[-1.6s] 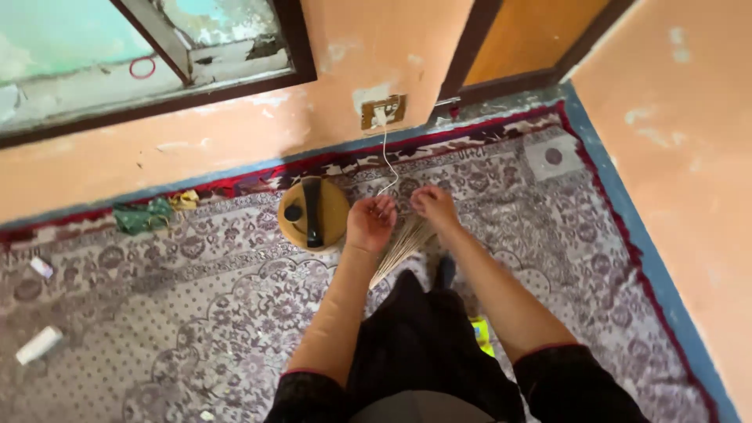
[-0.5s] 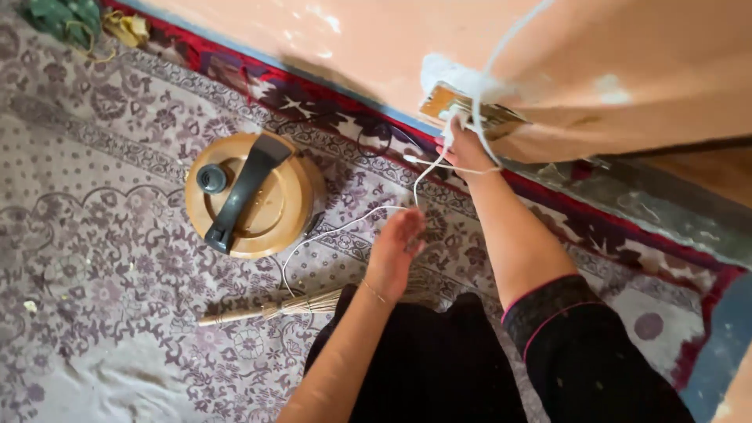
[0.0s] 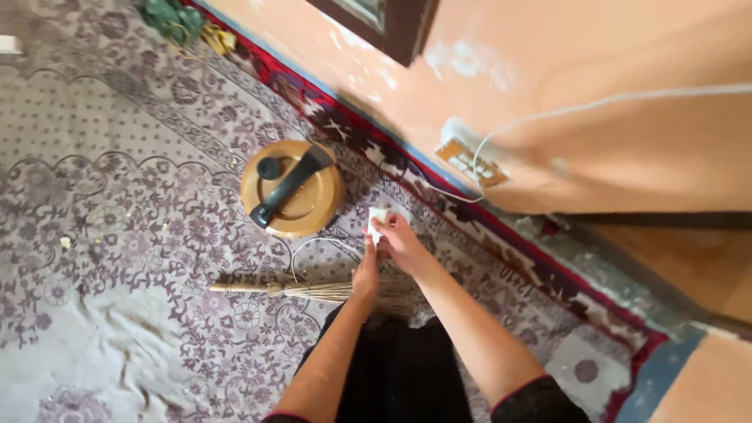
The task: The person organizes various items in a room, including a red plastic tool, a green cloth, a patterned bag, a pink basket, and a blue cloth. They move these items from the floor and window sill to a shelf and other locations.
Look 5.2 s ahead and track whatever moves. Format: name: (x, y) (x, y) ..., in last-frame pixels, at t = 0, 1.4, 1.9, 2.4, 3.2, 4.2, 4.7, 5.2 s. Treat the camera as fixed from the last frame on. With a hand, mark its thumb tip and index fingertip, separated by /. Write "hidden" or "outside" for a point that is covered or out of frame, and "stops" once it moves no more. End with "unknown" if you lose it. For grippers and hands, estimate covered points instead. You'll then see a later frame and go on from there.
white charger with cable: (378, 223) (260, 238) (246, 272) outside (197, 149) outside outside outside
left hand: (374, 247)/(369, 234) (270, 311)/(284, 318) (253, 347)/(281, 343) (81, 381)/(136, 414) (181, 171)/(188, 168) outside outside outside
right hand: (369, 215)/(379, 220) (256, 250)/(273, 212) (217, 289)/(263, 256) outside/(112, 394) (128, 92)/(171, 136) outside outside outside

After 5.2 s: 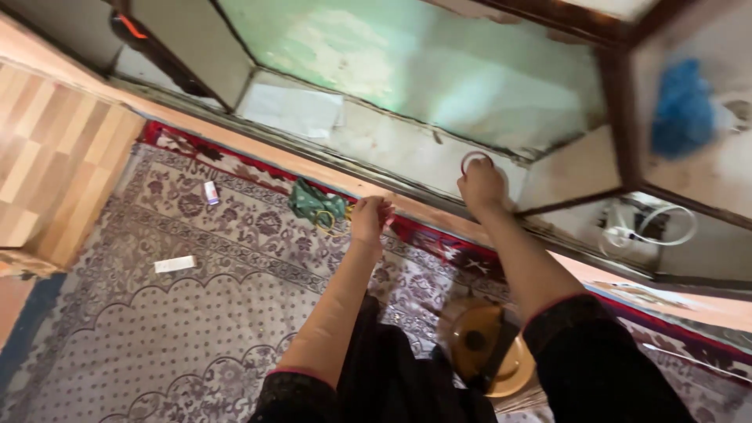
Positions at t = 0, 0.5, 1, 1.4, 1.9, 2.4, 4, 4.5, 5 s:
white paper sheet: (294, 109) (294, 109) (304, 105) (307, 203) (235, 195) stops
folded turquoise cloth: hidden hidden hidden hidden hidden outside outside outside (144, 26)
left hand: (380, 198)/(378, 199) (340, 194)/(342, 193) (337, 120)/(338, 123) (238, 202)/(235, 203) (199, 208)/(180, 226) (187, 194)/(179, 203) (57, 24)/(51, 14) outside outside
right hand: (466, 179)/(473, 175) (397, 141)/(402, 138) (440, 159)/(455, 147) (453, 158)/(471, 152) (426, 148)/(434, 148) (209, 159)/(207, 149) outside outside outside

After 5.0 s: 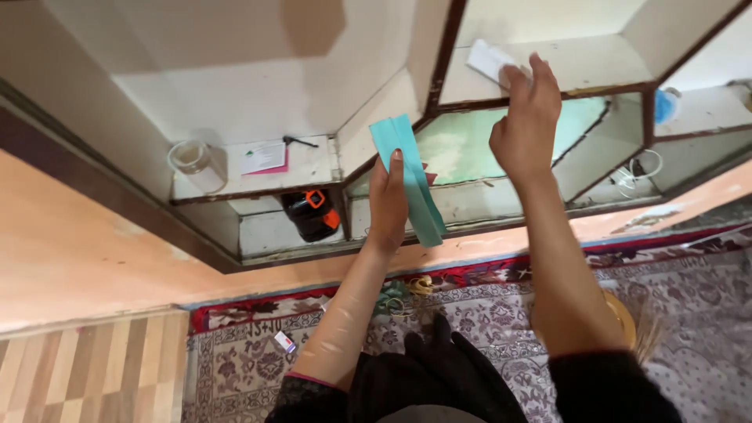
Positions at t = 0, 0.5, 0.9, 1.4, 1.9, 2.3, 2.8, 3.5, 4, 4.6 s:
folded turquoise cloth: (407, 179) (430, 175) (441, 189) (448, 215) (398, 244) (299, 267) (208, 259) (258, 232) (372, 162) (356, 197)
long folded white paper: (493, 63) (471, 130) (448, 165) (448, 208) (393, 215) (311, 251) (275, 300) (244, 342) stops
pink and red card packet: (264, 157) (264, 157) (264, 157) (264, 157) (264, 157) (264, 157) (264, 157) (274, 175) (411, 134) (468, 64)
left hand: (394, 149)/(408, 151) (463, 147)/(455, 167) (492, 167)/(473, 183) (499, 206)/(484, 215) (427, 219)/(412, 232) (301, 243)/(295, 242) (186, 238)/(192, 232) (249, 204)/(250, 207) (398, 146)/(387, 156) (366, 174)/(367, 183)
right hand: (513, 119)/(508, 69) (512, 159)/(512, 167) (510, 185)/(488, 177) (499, 208)/(493, 199) (426, 223)/(424, 213) (324, 267)/(314, 256) (261, 253)/(246, 248) (286, 177)/(281, 172) (436, 143)/(437, 125) (491, 55)/(492, 57)

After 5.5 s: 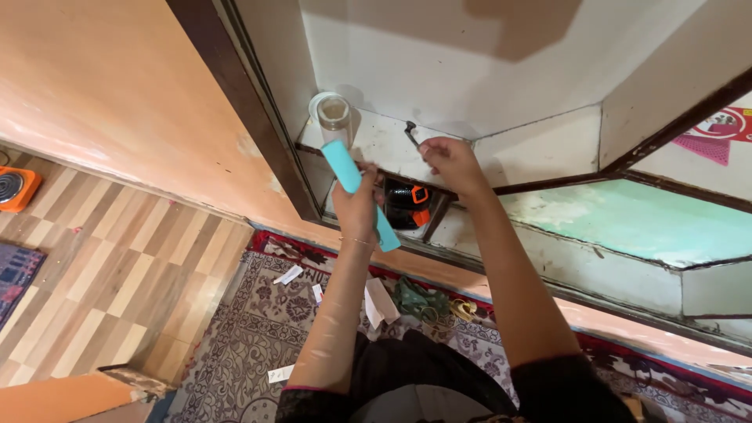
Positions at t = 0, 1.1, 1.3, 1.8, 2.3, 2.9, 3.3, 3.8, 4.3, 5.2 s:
folded turquoise cloth: (360, 194) (437, 201) (442, 214) (446, 234) (416, 246) (298, 260) (306, 224) (308, 204) (289, 216) (286, 218)
small black tool: (414, 136) (504, 173) (507, 182) (516, 202) (490, 204) hidden hidden hidden hidden hidden
small glass jar: (335, 121) (335, 121) (335, 121) (335, 121) (335, 121) (335, 121) (368, 117) (401, 117) stops
round white lid: (321, 106) (321, 106) (321, 106) (321, 106) (321, 106) (321, 106) (321, 106) (321, 106) (332, 134) (335, 117)
left hand: (372, 170)/(372, 170) (471, 184)/(481, 166) (469, 191)/(482, 173) (479, 219)/(490, 203) (428, 218)/(445, 239) (293, 228)/(304, 239) (302, 193)/(311, 205) (307, 179)/(313, 188) (288, 188)/(293, 197) (283, 197)/(286, 202)
right hand: (424, 153)/(422, 149) (542, 170)/(540, 153) (539, 181)/(544, 158) (525, 199)/(523, 173) (495, 197)/(496, 188) (338, 155)/(356, 122) (350, 137)/(373, 110) (332, 134)/(322, 110) (345, 151)/(337, 141) (315, 164)/(311, 152)

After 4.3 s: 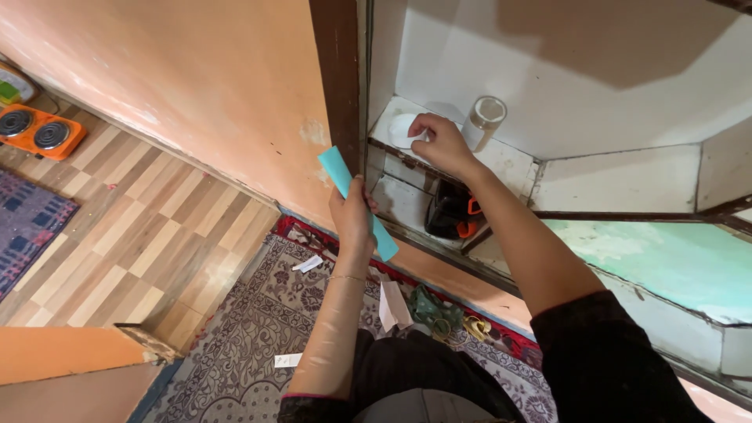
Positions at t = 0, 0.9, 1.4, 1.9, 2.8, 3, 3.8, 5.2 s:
folded turquoise cloth: (357, 203) (351, 206) (363, 199) (377, 192) (457, 8) outside outside outside
small glass jar: (483, 123) (483, 123) (483, 123) (483, 123) (594, 19) outside outside hidden
round white lid: (405, 129) (415, 112) (408, 140) (316, 221) hidden hidden hidden hidden
left hand: (361, 176)/(364, 185) (351, 183)/(354, 189) (359, 172)/(363, 180) (390, 173)/(392, 177) (524, 1)/(495, 4) outside outside outside
right hand: (415, 148)/(410, 137) (385, 156)/(384, 144) (407, 165)/(405, 162) (467, 141)/(501, 116) (530, 63)/outside outside outside outside

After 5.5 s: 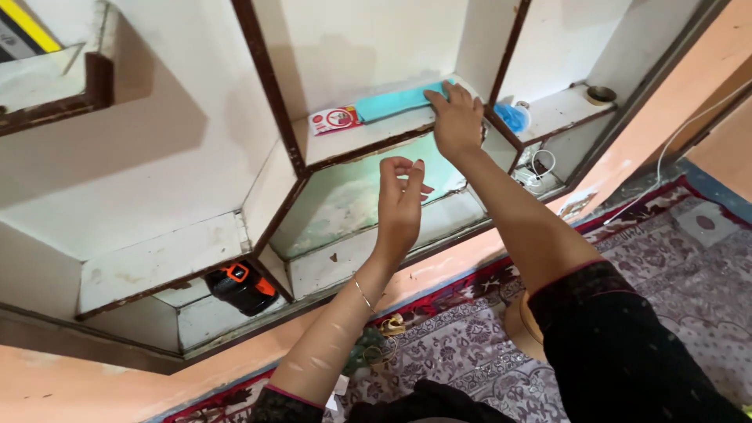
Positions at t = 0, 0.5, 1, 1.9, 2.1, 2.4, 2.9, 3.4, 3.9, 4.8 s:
round white lid: (522, 114) (522, 114) (522, 114) (575, 145) hidden hidden hidden hidden (417, 368) (417, 368)
blue plastic bag: (510, 116) (510, 116) (510, 116) (526, 139) (527, 140) (540, 139) (547, 145) (540, 152) (555, 168) (528, 203)
left hand: (418, 163)/(412, 163) (460, 161)/(449, 152) (542, 181)/(535, 183) (548, 139)/(531, 128) (551, 140)/(532, 138) (562, 139)/(541, 145) (567, 145)/(553, 145) (559, 154)/(540, 147) (581, 158)/(567, 148) (533, 196)/(528, 188)
right hand: (436, 112)/(425, 94) (473, 139)/(477, 128) (511, 135)/(530, 126) (571, 141)/(559, 145) (550, 191)/(534, 194) (584, 138)/(567, 143) (577, 143)/(570, 142) (576, 144)/(559, 144) (566, 160)/(555, 164) (530, 189)/(538, 168)

